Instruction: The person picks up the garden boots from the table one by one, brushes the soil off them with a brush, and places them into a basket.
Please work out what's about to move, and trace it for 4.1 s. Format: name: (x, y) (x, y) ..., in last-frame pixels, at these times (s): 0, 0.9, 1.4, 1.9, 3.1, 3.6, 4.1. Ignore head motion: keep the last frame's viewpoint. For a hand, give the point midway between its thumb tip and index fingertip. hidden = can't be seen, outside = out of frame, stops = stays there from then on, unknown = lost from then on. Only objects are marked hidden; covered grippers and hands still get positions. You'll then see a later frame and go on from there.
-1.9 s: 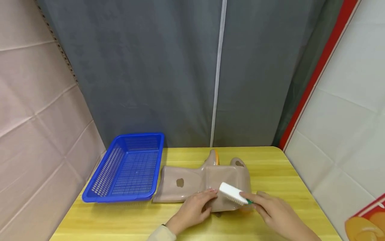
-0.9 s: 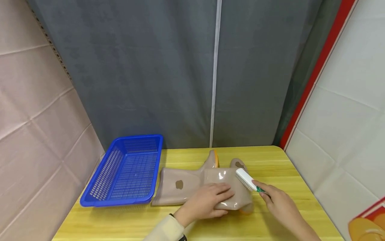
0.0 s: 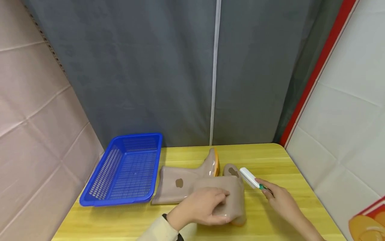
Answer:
white scrub brush with green handle: (252, 179) (246, 183) (240, 176) (245, 175) (250, 179) (235, 173) (249, 181)
right hand: (259, 186) (254, 190) (248, 183) (252, 180) (259, 183) (244, 177) (258, 184)

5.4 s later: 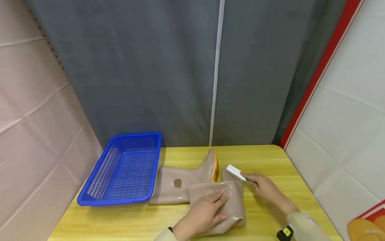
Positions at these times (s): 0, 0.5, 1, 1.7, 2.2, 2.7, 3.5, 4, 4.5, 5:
white scrub brush with green handle: (239, 174) (250, 179) (245, 180) (253, 185) (253, 185) (252, 184) (261, 190) (262, 191) (261, 190) hidden
beige rubber boot with orange sole: (226, 200) (226, 200) (226, 200) (227, 198) (230, 192) (237, 189) (244, 190) stops
left hand: (228, 207) (228, 208) (228, 208) (224, 216) (228, 205) (242, 201) (254, 227) (257, 198) (257, 198) (265, 185)
right hand: (247, 179) (257, 183) (256, 185) (261, 191) (261, 191) (260, 191) (261, 190) (260, 191) (261, 190) (263, 193)

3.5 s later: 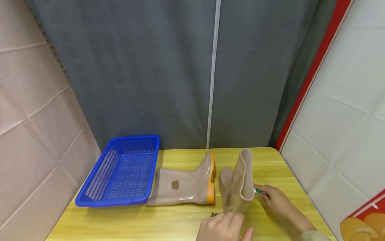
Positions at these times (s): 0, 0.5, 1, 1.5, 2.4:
left hand: (247, 223) (251, 196) (250, 196) (258, 183) unknown

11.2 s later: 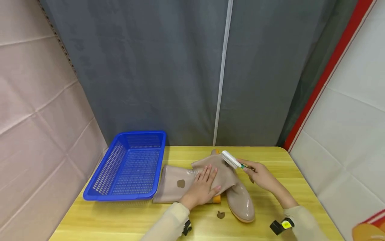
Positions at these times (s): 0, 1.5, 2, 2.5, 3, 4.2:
white scrub brush with green handle: (234, 161) (239, 164) (239, 169) (238, 163) (239, 168) (241, 164)
right hand: (241, 165) (243, 170) (244, 174) (244, 170) (245, 172) (248, 170)

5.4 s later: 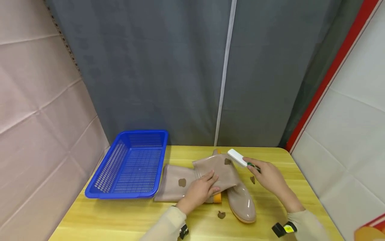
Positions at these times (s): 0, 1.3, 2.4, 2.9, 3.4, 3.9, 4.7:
white scrub brush with green handle: (240, 159) (238, 168) (240, 183) (238, 175) (244, 160) (252, 190) (252, 214)
right hand: (245, 166) (242, 173) (246, 189) (243, 180) (248, 168) (259, 195) (259, 227)

